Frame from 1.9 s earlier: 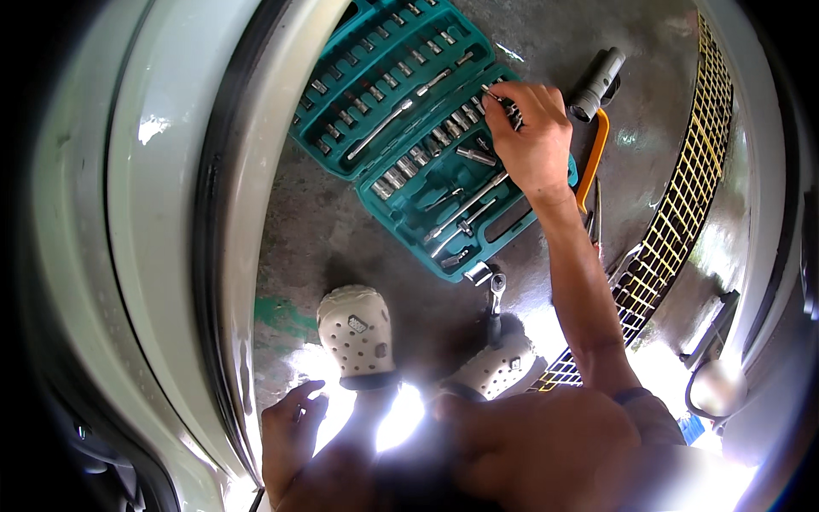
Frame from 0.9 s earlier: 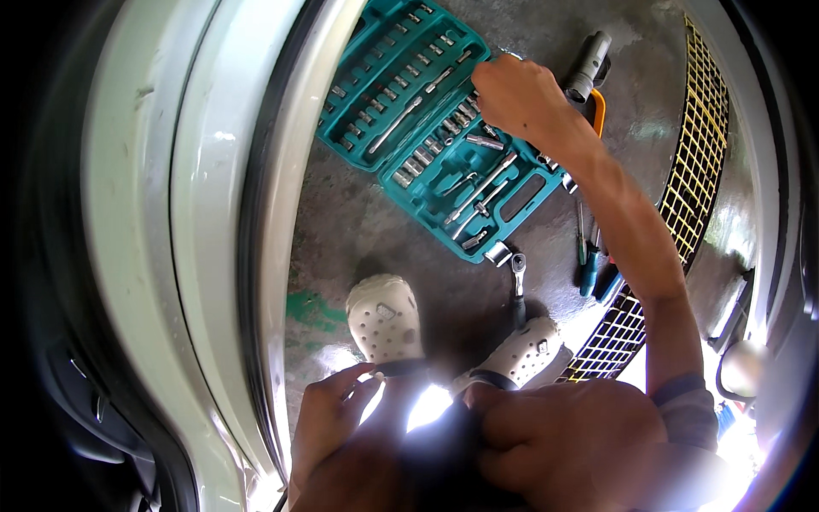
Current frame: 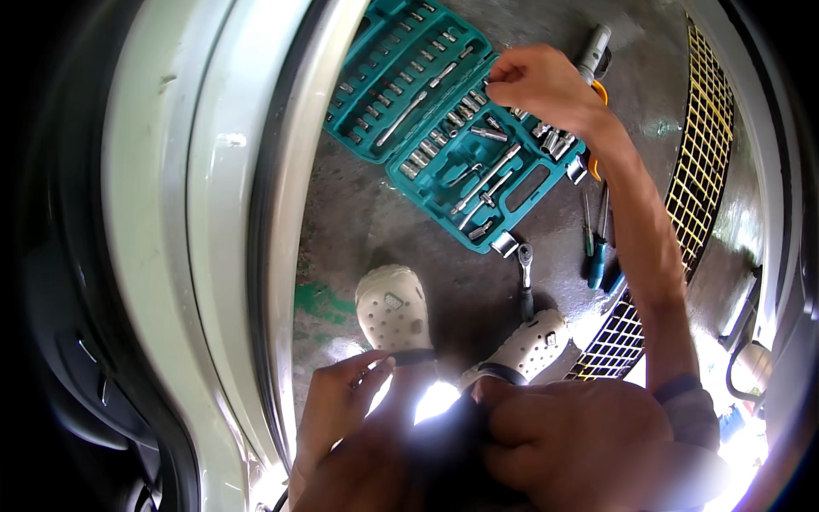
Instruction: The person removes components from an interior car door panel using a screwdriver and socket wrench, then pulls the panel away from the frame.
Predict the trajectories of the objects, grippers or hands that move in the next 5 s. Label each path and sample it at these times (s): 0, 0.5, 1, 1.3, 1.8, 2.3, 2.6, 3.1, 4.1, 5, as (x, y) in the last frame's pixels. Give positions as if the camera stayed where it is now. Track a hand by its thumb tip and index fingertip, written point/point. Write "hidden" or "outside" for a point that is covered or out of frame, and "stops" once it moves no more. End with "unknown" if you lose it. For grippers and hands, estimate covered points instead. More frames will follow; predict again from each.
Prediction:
black-handled socket screwdriver: hidden (377, 310) (481, 255) (510, 277) (519, 285) (494, 291) (477, 296) (482, 300) (510, 277) (553, 277)
small chrome socket: (488, 82) (539, 174) (591, 225) (607, 240) (616, 242) (603, 237) (595, 235) (599, 237) (580, 291) (618, 287)
left hand: (385, 368)/(384, 356) (444, 283)/(447, 254) (582, 236)/(570, 213) (608, 257)/(596, 230) (616, 263)/(601, 223) (591, 268)/(585, 220) (579, 267)/(576, 215) (580, 270)/(582, 218) (542, 266)/(527, 252) (599, 269)/(566, 250)
right hand: (493, 98)/(494, 86) (558, 176)/(535, 145) (608, 225)/(599, 192) (617, 235)/(608, 202) (634, 238)/(619, 210) (616, 233)/(608, 205) (608, 233)/(604, 204) (611, 237)/(614, 211) (594, 286)/(587, 264) (631, 287)/(628, 263)

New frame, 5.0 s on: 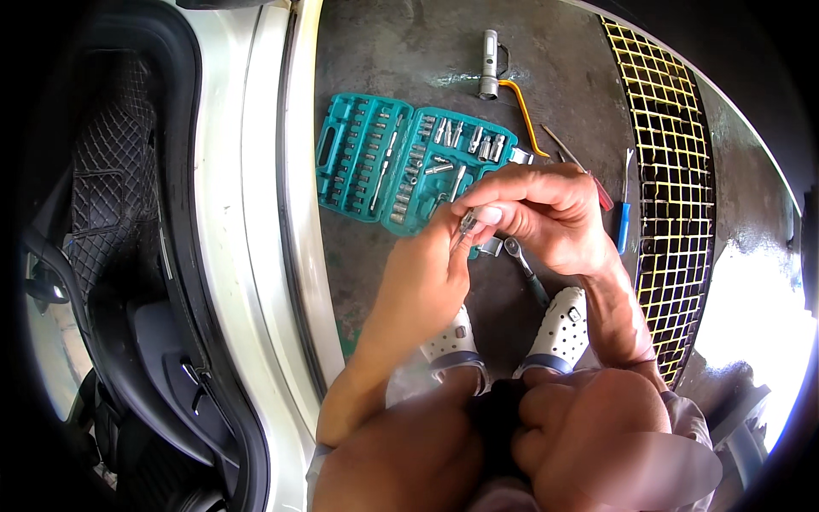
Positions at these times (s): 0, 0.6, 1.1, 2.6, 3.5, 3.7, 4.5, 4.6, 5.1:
left hand: (480, 220)/(472, 221) (456, 239)/(456, 229) (450, 225)/(458, 190) unknown
right hand: (482, 218)/(470, 204) (462, 220)/(460, 214) (451, 212)/(447, 196) unknown

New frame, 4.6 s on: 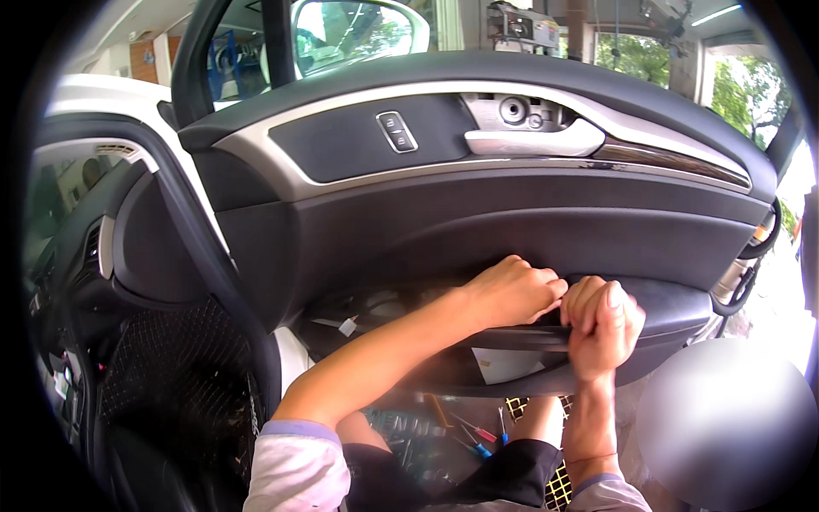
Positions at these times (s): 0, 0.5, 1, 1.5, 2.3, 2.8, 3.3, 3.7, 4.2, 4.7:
black-handled socket screwdriver: (572, 305) (582, 303) (592, 300) (582, 299) (566, 299) hidden hidden hidden hidden (573, 299)
right hand: (606, 300)/(585, 325) (585, 297)/(576, 314) (571, 294)/(593, 282) (570, 323)/(581, 307) (570, 322)/(596, 308) (570, 324)/(555, 310) (569, 334)/(564, 309) (575, 328)/(552, 310) (576, 324)/(557, 309) (579, 326)/(561, 311)

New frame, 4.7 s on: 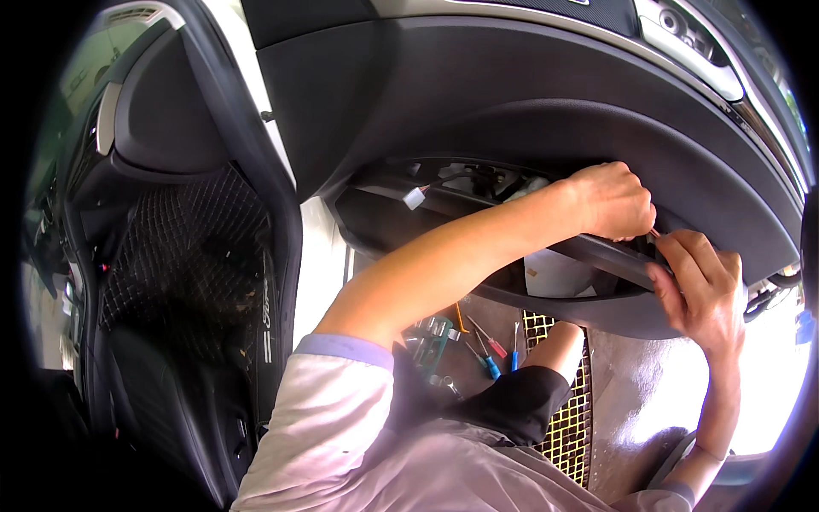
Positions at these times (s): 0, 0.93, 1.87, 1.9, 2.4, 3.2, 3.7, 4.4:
right hand: (667, 266)/(663, 243) (682, 265)/(676, 239) (677, 257)/(671, 236) (673, 255)/(669, 233) (668, 283)/(673, 241) (654, 258)/(666, 235) (646, 261)/(665, 247) (646, 267)/(658, 251)

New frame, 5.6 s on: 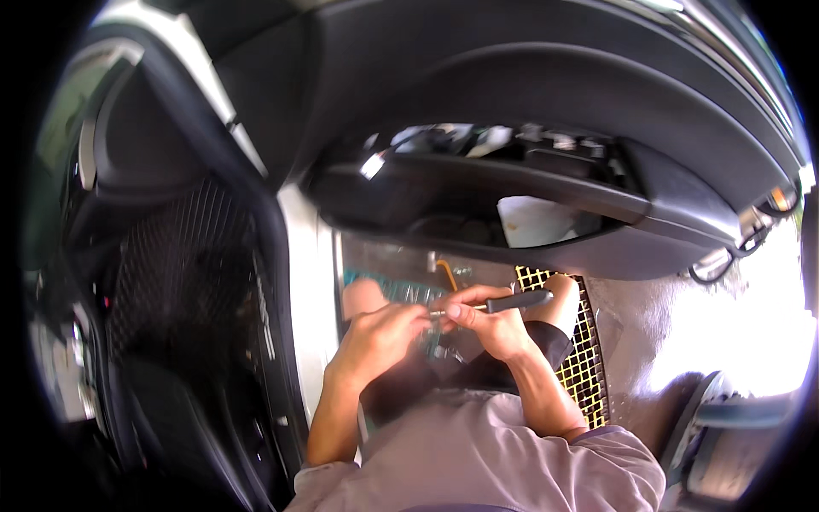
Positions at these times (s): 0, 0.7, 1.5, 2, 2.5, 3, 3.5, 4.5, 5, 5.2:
black-handled socket screwdriver: (502, 303) (476, 302) (695, 281) (602, 137) (608, 131) (608, 118) (623, 113) (592, 142) (583, 138) (577, 133)
small chrome socket: (435, 314) (425, 319) (630, 211) hidden hidden hidden hidden hidden hidden hidden
left hand: (425, 327)/(424, 314) (243, 300)/(247, 300) (228, 286)/(223, 283) (353, 245)/(351, 233) (409, 178)/(407, 164) (437, 125)/(435, 108) (460, 144)/(463, 117) (517, 155)/(508, 103) (584, 136)/(601, 103) (590, 135)/(588, 103)
right hand: (449, 314)/(444, 308) (439, 310)/(439, 308) (643, 236)/(641, 225) (556, 138)/(553, 127) (554, 131)/(557, 122) (552, 128)/(555, 119) (560, 124)/(565, 118) (545, 142)/(554, 133) (560, 147)/(567, 144) (559, 148)/(558, 142)

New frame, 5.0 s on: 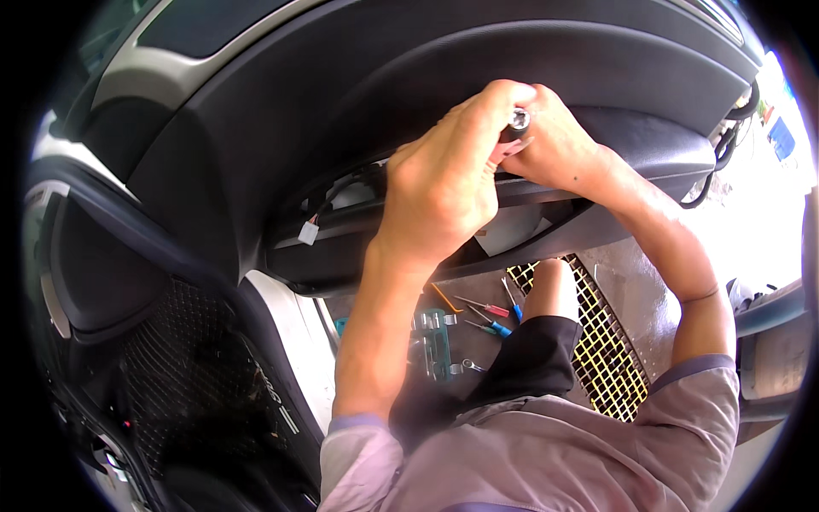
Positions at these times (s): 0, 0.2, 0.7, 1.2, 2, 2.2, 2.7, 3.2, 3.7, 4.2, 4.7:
black-handled socket screwdriver: (514, 127) (506, 124) (470, 118) (455, 121) (474, 136) (441, 145) hidden hidden hidden hidden hidden
left hand: (513, 128)/(519, 86) (520, 124)/(505, 92) (512, 120)/(483, 71) (491, 119)/(462, 101) (450, 145)/(449, 135) (420, 156)/(430, 143) (461, 144)/(458, 139) (474, 144)/(480, 137) (498, 126)/(495, 124) (498, 137)/(493, 136) (492, 139)/(477, 147)
right hand: (496, 142)/(501, 136) (494, 144)/(491, 138) (476, 143)/(479, 139) (469, 145)/(468, 140) (493, 123)/(504, 99) (476, 147)/(466, 122) (499, 140)/(481, 121) (504, 131)/(465, 122) (498, 115)/(463, 110) (514, 140)/(487, 125) (511, 165)/(483, 149)

